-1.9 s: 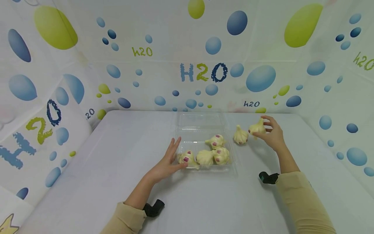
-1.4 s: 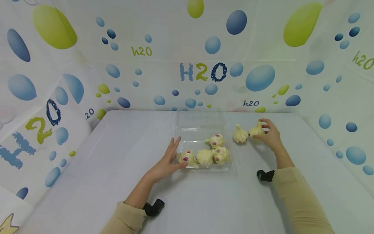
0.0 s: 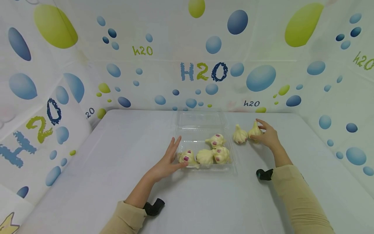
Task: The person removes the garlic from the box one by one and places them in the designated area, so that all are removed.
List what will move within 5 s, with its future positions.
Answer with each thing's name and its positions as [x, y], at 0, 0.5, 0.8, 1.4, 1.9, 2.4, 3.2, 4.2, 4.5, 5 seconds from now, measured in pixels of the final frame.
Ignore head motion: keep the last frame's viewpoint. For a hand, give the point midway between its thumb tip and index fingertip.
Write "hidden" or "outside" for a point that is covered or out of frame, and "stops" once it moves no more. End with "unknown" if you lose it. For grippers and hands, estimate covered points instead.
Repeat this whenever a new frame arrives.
right hand: [250, 127] [251, 125] [252, 123] [254, 121] [251, 120] [244, 121] [232, 124] [218, 127] [214, 129] [208, 132]

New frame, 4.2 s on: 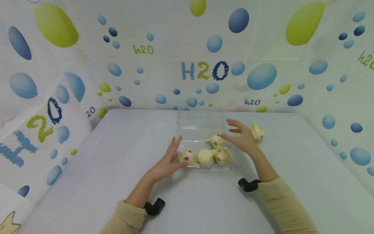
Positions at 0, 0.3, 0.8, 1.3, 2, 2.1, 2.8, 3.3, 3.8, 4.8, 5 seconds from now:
garlic bulb with purple spots: [217, 142] [217, 142] [217, 142] [215, 140] [208, 142] [208, 142] [210, 138] [212, 135] [218, 132] [234, 129] [237, 128]
right hand: [218, 127] [215, 128] [209, 132] [206, 135] [200, 139] [200, 139] [202, 137] [204, 135] [210, 133] [227, 129] [230, 124]

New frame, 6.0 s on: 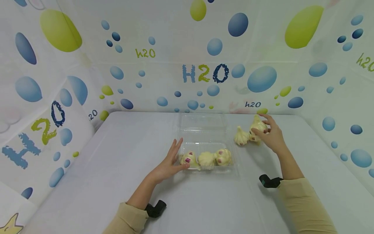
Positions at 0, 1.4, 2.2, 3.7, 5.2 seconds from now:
garlic bulb with purple spots: [259, 126] [276, 135] [274, 135] [276, 130] [276, 130]
right hand: [252, 120] [270, 129] [267, 128] [274, 121] [246, 120]

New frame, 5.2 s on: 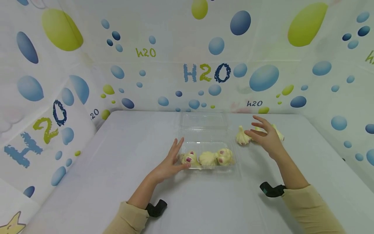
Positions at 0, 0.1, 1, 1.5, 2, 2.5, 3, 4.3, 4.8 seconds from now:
right hand: [246, 123] [242, 123] [220, 127] [204, 134] [191, 141] [184, 146] [180, 150] [176, 154] [179, 151]

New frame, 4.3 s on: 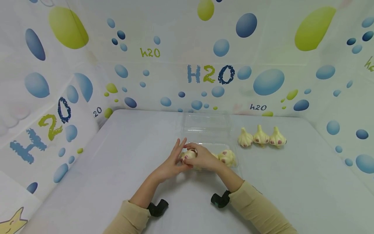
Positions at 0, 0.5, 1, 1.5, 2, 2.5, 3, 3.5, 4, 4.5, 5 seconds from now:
garlic bulb with purple spots: [189, 157] [189, 155] [191, 151] [196, 146] [205, 141] [215, 138] [224, 137] [234, 136] [240, 136] [250, 137] [256, 140]
right hand: [179, 154] [182, 151] [184, 150] [187, 145] [196, 140] [205, 137] [214, 136] [225, 135] [231, 134] [242, 134] [248, 137]

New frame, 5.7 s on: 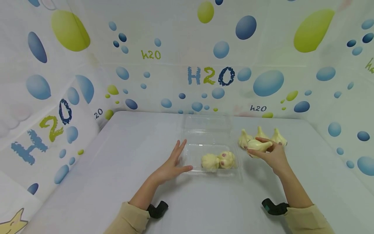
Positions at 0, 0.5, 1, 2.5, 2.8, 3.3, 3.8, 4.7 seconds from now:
garlic bulb with purple spots: [257, 146] [257, 148] [254, 153] [250, 153] stops
right hand: [249, 143] [248, 145] [245, 150] [246, 150] [248, 148] [254, 143] [256, 141] [232, 145]

